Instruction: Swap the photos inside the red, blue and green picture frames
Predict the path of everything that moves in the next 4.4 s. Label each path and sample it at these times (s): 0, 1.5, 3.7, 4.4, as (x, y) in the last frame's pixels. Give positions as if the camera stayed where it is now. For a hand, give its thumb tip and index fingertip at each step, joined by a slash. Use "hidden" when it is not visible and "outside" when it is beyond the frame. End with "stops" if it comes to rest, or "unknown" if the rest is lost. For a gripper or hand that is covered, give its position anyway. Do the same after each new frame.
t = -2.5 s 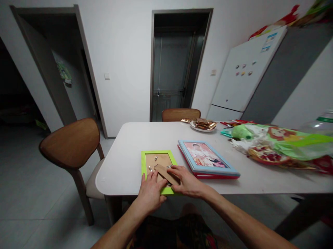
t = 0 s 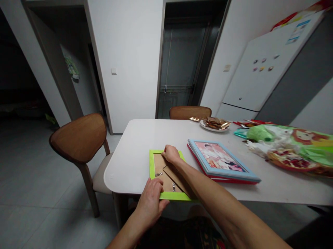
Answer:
green picture frame: (171, 174) (188, 167) (169, 133) (174, 131)
photo of woman in yellow dress: hidden (187, 165) (169, 132) (174, 130)
left hand: (166, 201)/(165, 194) (184, 190)/(182, 187) (155, 142)/(149, 140) (183, 133)/(172, 125)
right hand: (163, 153)/(164, 152) (183, 168)/(175, 174) (193, 141)/(194, 136) (182, 135)/(179, 125)

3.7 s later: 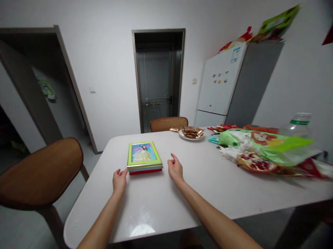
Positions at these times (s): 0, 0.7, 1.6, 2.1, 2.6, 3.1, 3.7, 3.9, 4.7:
green picture frame: (144, 154) (141, 158) (141, 155) (142, 153) (164, 168) (150, 197) (149, 195) (149, 195) (145, 195)
brown backing board with stand: hidden hidden hidden hidden hidden (145, 196) (141, 190) stops
left hand: (128, 168)/(123, 165) (146, 161)/(139, 150) (139, 163)/(145, 170) (141, 161)/(144, 162) (163, 193)/(162, 180) (160, 233)/(165, 213) (143, 232)/(141, 222) (142, 233)/(140, 225) (141, 231)/(141, 217)
right hand: (168, 160)/(169, 154) (148, 161)/(147, 149) (143, 158)/(145, 164) (143, 166)/(141, 162) (169, 165)/(169, 155) (165, 192)/(164, 176) (163, 188)/(159, 184) (161, 184)/(159, 184) (148, 210)/(147, 211)

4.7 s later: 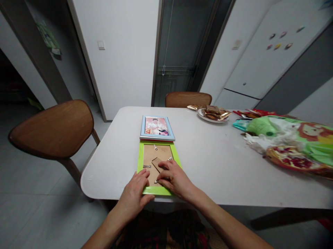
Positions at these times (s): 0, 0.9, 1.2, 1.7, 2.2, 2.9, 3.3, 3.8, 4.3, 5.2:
green picture frame: (159, 167) (160, 167) (160, 164) (160, 164) (162, 161) (169, 159) (164, 159) (174, 167) (177, 166) (173, 165)
brown backing board with stand: (158, 166) (158, 166) (158, 166) (158, 166) (164, 160) (154, 159) (124, 160) (130, 160) (124, 160) (124, 160)
photo of woman in yellow dress: hidden hidden hidden hidden hidden (172, 148) (163, 158) (172, 165) (167, 154) (145, 156)
left hand: (151, 196)/(152, 185) (151, 195)/(151, 186) (152, 191)/(154, 176) (152, 191)/(154, 175) (152, 186)/(155, 175) (137, 159)/(135, 154) (113, 161)/(113, 158) (129, 162)/(126, 151) (164, 169)/(165, 149) (133, 160)/(131, 156)
right hand: (159, 180)/(158, 181) (155, 147)/(157, 148) (155, 146)/(154, 146) (146, 161)/(146, 161) (158, 161)/(159, 157) (155, 163)/(153, 154) (180, 159)/(180, 150) (191, 160)/(190, 146) (187, 158)/(189, 145) (189, 158)/(189, 148)

